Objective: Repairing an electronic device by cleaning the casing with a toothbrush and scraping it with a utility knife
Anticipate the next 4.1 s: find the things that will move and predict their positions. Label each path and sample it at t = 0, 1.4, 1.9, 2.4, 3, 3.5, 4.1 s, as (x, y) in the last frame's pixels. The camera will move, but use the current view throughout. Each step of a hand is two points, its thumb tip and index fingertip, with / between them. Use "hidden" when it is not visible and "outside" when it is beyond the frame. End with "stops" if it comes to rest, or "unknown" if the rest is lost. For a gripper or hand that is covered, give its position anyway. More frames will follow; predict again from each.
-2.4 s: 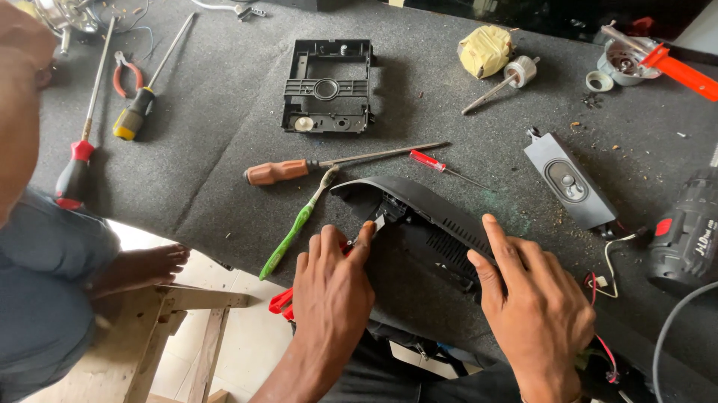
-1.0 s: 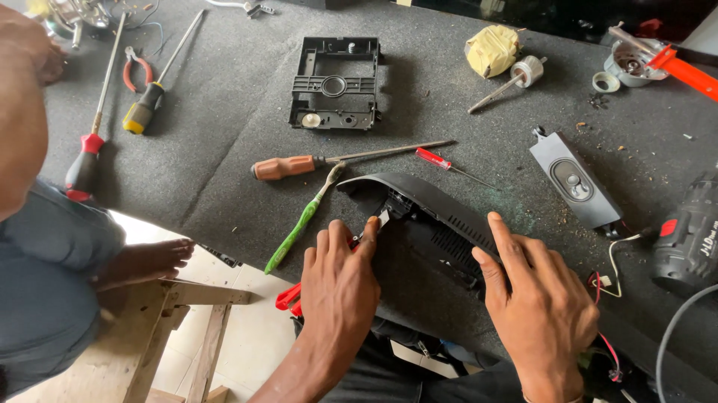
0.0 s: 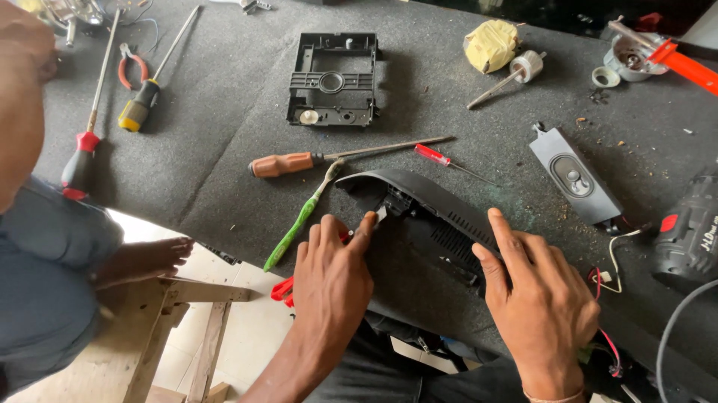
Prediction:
red utility knife: (326, 255) (334, 262) (335, 258) (333, 260) (333, 260) (338, 262) (339, 266)
left hand: (355, 257)/(372, 213) (375, 216)/(365, 227) (373, 217)/(375, 208) (373, 219)/(375, 209) (372, 220)/(373, 210) (375, 223)/(376, 211) (377, 227)/(379, 214)

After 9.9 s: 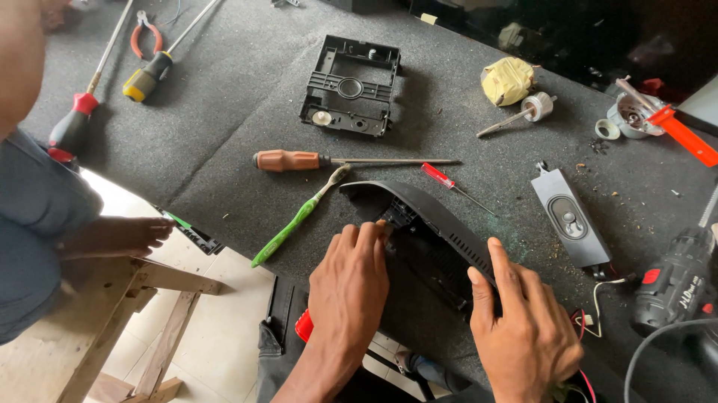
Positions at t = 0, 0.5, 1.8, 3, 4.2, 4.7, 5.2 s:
red utility knife: (341, 276) (340, 274) (339, 270) (331, 261) (338, 259) stops
left hand: (383, 240)/(377, 240) (380, 237)/(375, 233) (377, 232)/(371, 229) (369, 227)/(368, 217) (380, 220)/(372, 230) (376, 220)/(370, 226) (380, 222)/(371, 233)

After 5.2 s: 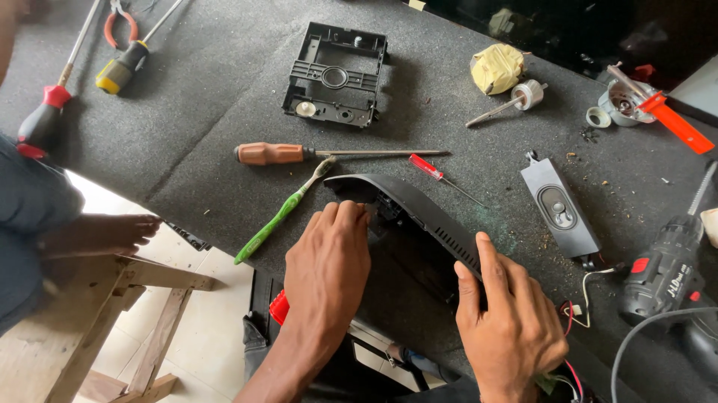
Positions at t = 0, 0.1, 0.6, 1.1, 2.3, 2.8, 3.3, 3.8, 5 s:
red utility knife: (323, 259) (326, 260) (326, 259) (328, 260) (331, 267) (330, 265) (333, 266) stops
left hand: (366, 218)/(356, 229) (370, 220)/(359, 231) (367, 220)/(358, 231) (370, 219)/(359, 231) (373, 229)/(364, 237) (369, 227)/(363, 234) (365, 235)/(364, 236) (372, 237)/(369, 239) (376, 233)/(368, 240)

